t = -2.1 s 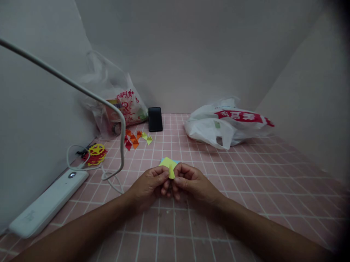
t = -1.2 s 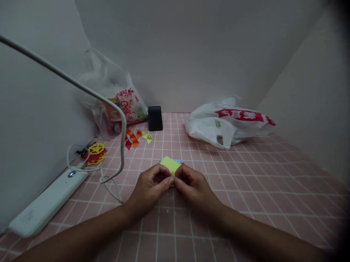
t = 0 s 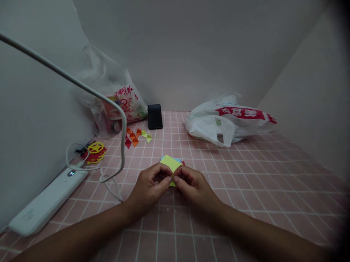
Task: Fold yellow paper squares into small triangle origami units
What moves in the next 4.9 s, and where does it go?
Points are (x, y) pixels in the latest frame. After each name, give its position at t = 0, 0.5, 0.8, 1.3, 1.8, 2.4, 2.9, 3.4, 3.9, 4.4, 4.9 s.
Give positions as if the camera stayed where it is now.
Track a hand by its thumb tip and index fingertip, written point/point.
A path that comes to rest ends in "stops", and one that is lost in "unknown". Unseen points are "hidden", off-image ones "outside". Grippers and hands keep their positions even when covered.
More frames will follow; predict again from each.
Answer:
left hand: (171, 177)/(172, 177) (170, 178)/(171, 178) (169, 178)/(171, 179) (171, 177)/(173, 177) (171, 177)/(170, 175) (170, 180)/(169, 176) (172, 176)/(169, 178) (172, 176)/(172, 177) (172, 174)/(170, 178) (171, 174)/(168, 183) (172, 177)/(169, 185)

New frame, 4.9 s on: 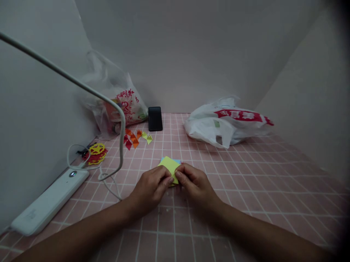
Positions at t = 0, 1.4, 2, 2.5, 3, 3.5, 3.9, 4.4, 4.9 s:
left hand: (171, 178)/(169, 185) (167, 170)/(169, 170) (169, 169)/(170, 174) (169, 170)/(169, 174) (170, 173)/(167, 175) (168, 172)/(165, 175) (167, 175)/(167, 177) (168, 175)/(167, 178) (171, 176)/(167, 179)
right hand: (175, 173)/(177, 182) (174, 173)/(172, 177) (177, 174)/(172, 180) (177, 173)/(174, 179) (175, 175)/(171, 174) (175, 175)/(173, 176) (174, 177)/(172, 179) stops

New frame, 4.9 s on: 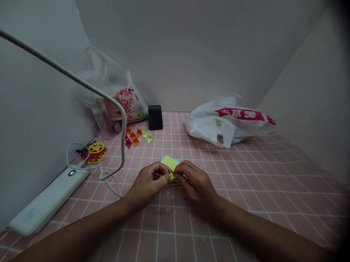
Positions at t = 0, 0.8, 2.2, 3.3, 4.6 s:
left hand: (171, 176)/(168, 179) (171, 176)/(168, 178) (167, 176)/(168, 179) (171, 175)/(168, 174) (175, 173)/(170, 169)

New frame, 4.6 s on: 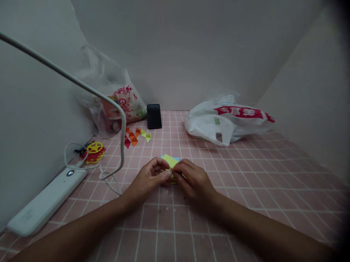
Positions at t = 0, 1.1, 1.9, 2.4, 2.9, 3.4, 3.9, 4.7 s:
left hand: (173, 171)/(169, 168) (173, 179)/(169, 169) (171, 174)/(168, 170) (163, 172)/(166, 172) (162, 171)/(167, 174) (163, 171)/(168, 176) (165, 173)/(168, 178) (171, 177)/(169, 172)
right hand: (175, 173)/(172, 178) (175, 175)/(173, 181) (175, 175)/(171, 178) (176, 174)/(174, 180) (174, 175)/(174, 179) (175, 178)/(174, 182) (175, 179)/(175, 183) (180, 169)/(180, 171)

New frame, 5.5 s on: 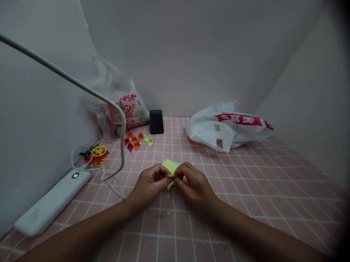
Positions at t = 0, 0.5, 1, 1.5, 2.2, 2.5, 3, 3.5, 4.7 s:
small folded yellow origami unit: (172, 180) (172, 176) (172, 175) (173, 174) (173, 179) (172, 180) (171, 179) (172, 179) (168, 171)
left hand: (172, 179)/(170, 177) (172, 178)/(167, 170) (171, 176)/(168, 173) (171, 174)/(171, 172) (172, 173)/(170, 176) (172, 173)/(171, 177) (171, 171)/(172, 176) (172, 174)/(169, 178) (171, 175)/(168, 167)
right hand: (176, 178)/(176, 182) (177, 177)/(177, 179) (178, 175)/(178, 179) (179, 175)/(179, 180) (179, 177)/(177, 185) (179, 177)/(177, 185) (179, 177)/(176, 184) (178, 177)/(175, 185) (175, 169)/(175, 174)

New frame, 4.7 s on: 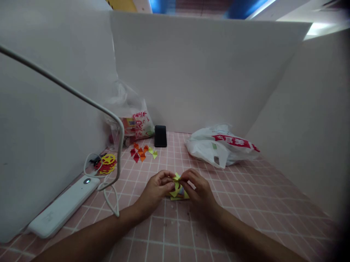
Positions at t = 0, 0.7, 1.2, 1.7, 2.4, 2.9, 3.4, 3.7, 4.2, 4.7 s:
small folded yellow origami unit: (177, 181) (174, 181) (172, 166) (163, 152) (161, 151) stops
left hand: (179, 185)/(175, 178) (175, 181)/(172, 181) (167, 172)/(163, 167) (172, 181)/(171, 180) (173, 186)/(174, 185) (172, 184)/(173, 182) (171, 192)/(173, 174) (172, 199)/(175, 178) (172, 191)/(175, 181) (171, 186)/(174, 185)
right hand: (181, 181)/(181, 185) (179, 181)/(178, 185) (177, 169)/(176, 172) (167, 151)/(165, 152) unknown

